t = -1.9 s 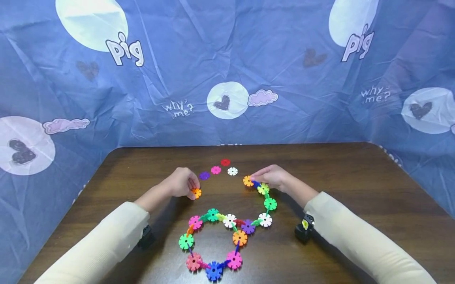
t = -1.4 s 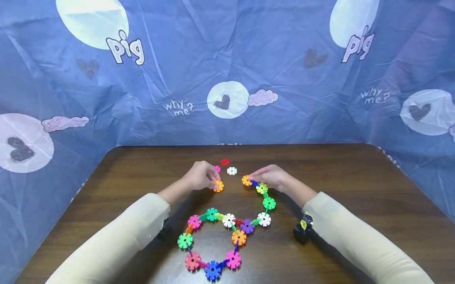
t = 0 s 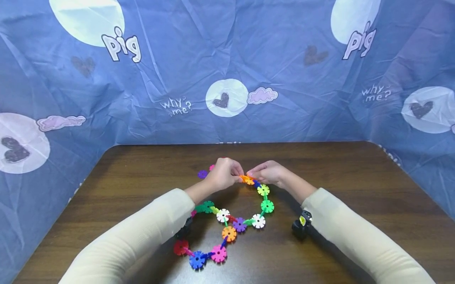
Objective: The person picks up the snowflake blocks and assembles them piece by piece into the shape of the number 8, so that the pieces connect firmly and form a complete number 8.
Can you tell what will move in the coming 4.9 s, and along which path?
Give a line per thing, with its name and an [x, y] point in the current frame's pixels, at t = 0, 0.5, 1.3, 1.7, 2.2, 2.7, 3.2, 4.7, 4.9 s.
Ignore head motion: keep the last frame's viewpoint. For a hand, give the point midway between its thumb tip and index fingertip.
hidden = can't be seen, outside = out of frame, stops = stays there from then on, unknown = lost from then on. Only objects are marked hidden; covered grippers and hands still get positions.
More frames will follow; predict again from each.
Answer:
white snowflake block: [231, 170] [231, 170] [232, 170] [234, 172] [236, 180] [236, 182] [239, 181] [242, 179] [243, 179]
left hand: [240, 177] [228, 171] [229, 168] [231, 171] [233, 177] [232, 178] [236, 176] [237, 175] [235, 172]

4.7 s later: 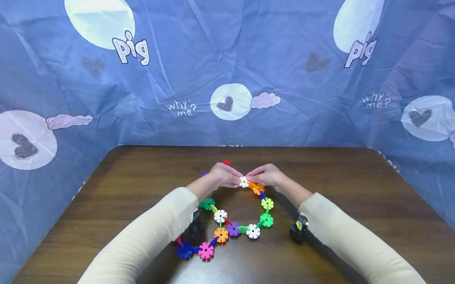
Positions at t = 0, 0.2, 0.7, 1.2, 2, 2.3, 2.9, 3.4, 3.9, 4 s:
multicolored snowflake block assembly: [220, 216] [221, 215] [224, 212] [224, 212] [223, 211] [223, 212] [219, 212] [216, 202] stops
purple snowflake block: hidden hidden [206, 175] [219, 177] [241, 180] stops
left hand: [239, 177] [237, 174] [205, 174] [216, 174] [237, 179] [239, 179] [240, 177] [240, 177] [221, 166] [217, 169]

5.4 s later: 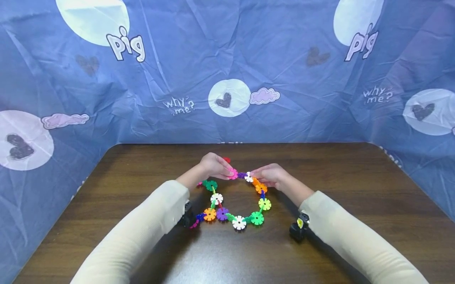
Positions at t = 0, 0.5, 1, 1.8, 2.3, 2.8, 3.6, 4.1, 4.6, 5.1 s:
orange snowflake block: [257, 182] [256, 183] [257, 182] [261, 183] [262, 185] [263, 185] [264, 188] [263, 190] stops
white snowflake block: [250, 177] [249, 178] [250, 177] [256, 177] [256, 178] [257, 178] [259, 180] [259, 183] stops
purple snowflake block: [242, 175] [242, 177] [243, 174] [249, 174] [249, 175] [250, 175] [252, 177] [252, 178] stops
pink snowflake block: [233, 174] [236, 177] [236, 174] [241, 173] [241, 174] [242, 174] [245, 174] [244, 175] [244, 175] [244, 179]
red snowflake block: [226, 160] [226, 160] [226, 160] [226, 160] [227, 160] [229, 166] [237, 174] [239, 174] [238, 175] [236, 181]
left hand: [231, 171] [232, 172] [234, 171] [230, 167] [222, 159] [226, 165] [234, 174] [236, 174] [237, 174] [216, 183]
right hand: [248, 172] [248, 174] [249, 172] [239, 168] [240, 169] [241, 169] [246, 170] [246, 171] [246, 171] [244, 175]

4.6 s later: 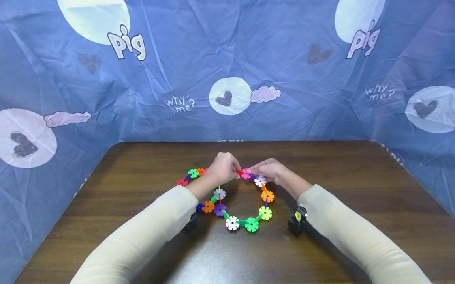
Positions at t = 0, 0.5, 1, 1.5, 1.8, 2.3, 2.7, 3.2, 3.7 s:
orange snowflake block: [264, 189] [264, 191] [264, 192] [260, 199] [259, 199] [258, 199] [256, 199] [258, 207] hidden
white snowflake block: [260, 181] [259, 183] [259, 185] [255, 191] [254, 191] [253, 191] [251, 192] [254, 199] hidden
purple snowflake block: [253, 177] [252, 179] [252, 182] [248, 187] [246, 187] [245, 188] [244, 189] [246, 194] hidden
pink snowflake block: [245, 174] [244, 177] [244, 180] [240, 186] [237, 187] [236, 187] [236, 188] [239, 192] hidden
red snowflake block: [239, 173] [236, 179] [236, 181] [231, 187] [230, 189] [229, 190] [229, 190] [232, 192] hidden
left hand: [238, 172] [217, 181] [215, 191] [216, 189] [217, 190] stops
right hand: [247, 169] [245, 173] [243, 175] [238, 180] [236, 181] [235, 183] [234, 183] [238, 186] unknown

